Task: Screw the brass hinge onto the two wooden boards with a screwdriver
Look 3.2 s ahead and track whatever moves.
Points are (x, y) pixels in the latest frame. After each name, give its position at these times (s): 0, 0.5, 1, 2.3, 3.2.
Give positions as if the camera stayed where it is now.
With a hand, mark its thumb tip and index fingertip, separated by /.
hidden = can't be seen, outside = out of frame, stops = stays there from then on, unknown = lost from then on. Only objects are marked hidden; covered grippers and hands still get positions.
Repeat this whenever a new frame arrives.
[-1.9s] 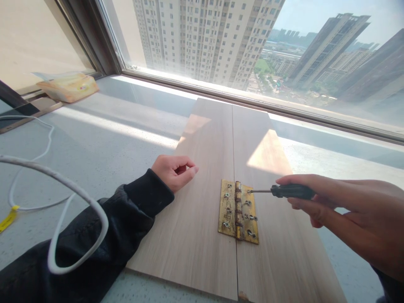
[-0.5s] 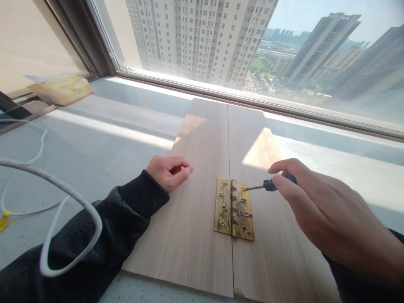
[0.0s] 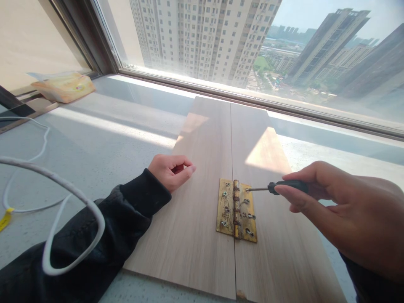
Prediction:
right hand: (284, 188)/(289, 186) (272, 193)/(275, 183) (278, 197)/(286, 190) (276, 188)/(297, 199) (272, 190)/(285, 187)

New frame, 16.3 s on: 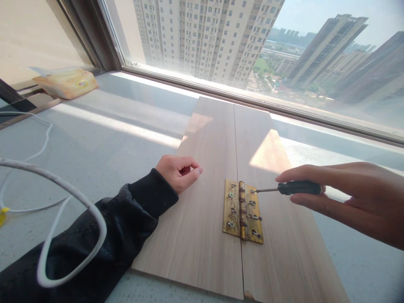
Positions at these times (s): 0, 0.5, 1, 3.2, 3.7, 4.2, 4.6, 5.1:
black-handled screwdriver: hidden hidden (286, 184) hidden (287, 186) (283, 181) (280, 178) (295, 181)
left hand: (200, 169)/(197, 175) (200, 169)/(197, 175) (200, 170)/(197, 175) (200, 169)/(197, 175) (201, 170)/(197, 176) (201, 170)/(197, 175) (206, 172)/(204, 176) (295, 186)/(306, 176)

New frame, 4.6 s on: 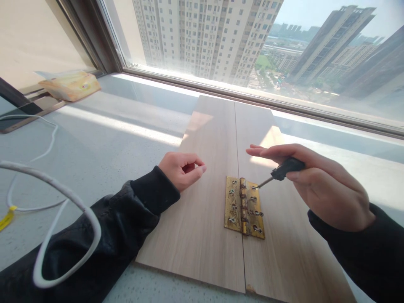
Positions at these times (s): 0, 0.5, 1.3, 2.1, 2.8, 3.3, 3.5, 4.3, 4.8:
black-handled screwdriver: (279, 173) (294, 175) (289, 152) (226, 160) (239, 169) (245, 170) (248, 172) (251, 175) (256, 184)
small metal screw: (254, 188) hidden hidden hidden (260, 186) (267, 168) (260, 171) stops
left hand: (205, 169)/(204, 173) (294, 181)/(305, 170) (314, 166)/(290, 155) (236, 160)/(231, 158) (247, 178)/(249, 158) (241, 179)/(255, 156) (243, 180)/(267, 159) (258, 187)/(254, 170) (257, 189)/(267, 183)
right hand: (288, 175)/(265, 157) (301, 173)/(293, 134) (261, 187)/(264, 189) (261, 188)/(256, 179) (268, 185)/(255, 182) (275, 168)/(268, 166) (270, 171)/(263, 169) (272, 172)/(269, 173) (272, 172)/(269, 174)

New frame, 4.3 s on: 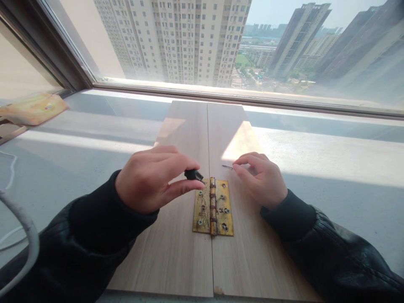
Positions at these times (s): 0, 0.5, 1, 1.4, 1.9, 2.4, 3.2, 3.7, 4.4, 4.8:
black-handled screwdriver: (196, 175) (201, 183) (201, 173) (202, 177) (198, 171) (202, 174) (203, 171) (199, 175) (211, 174) (202, 171)
left hand: (203, 186)/(199, 170) (201, 188)/(212, 181) (205, 177)/(195, 171) (212, 175)/(187, 182) (215, 173)/(180, 177) (202, 177)/(193, 176) (205, 174)/(198, 173) (212, 183)/(195, 173) (215, 184)/(217, 172) (216, 177)/(195, 169)
right hand: (237, 166)/(235, 168) (237, 167)/(235, 169) (237, 166)/(236, 169) (237, 167)/(236, 169) (200, 179)/(208, 180) (201, 188)/(196, 177) (205, 186)/(202, 176) (205, 184)/(201, 177) (205, 188)/(210, 182) (201, 191)/(207, 172)

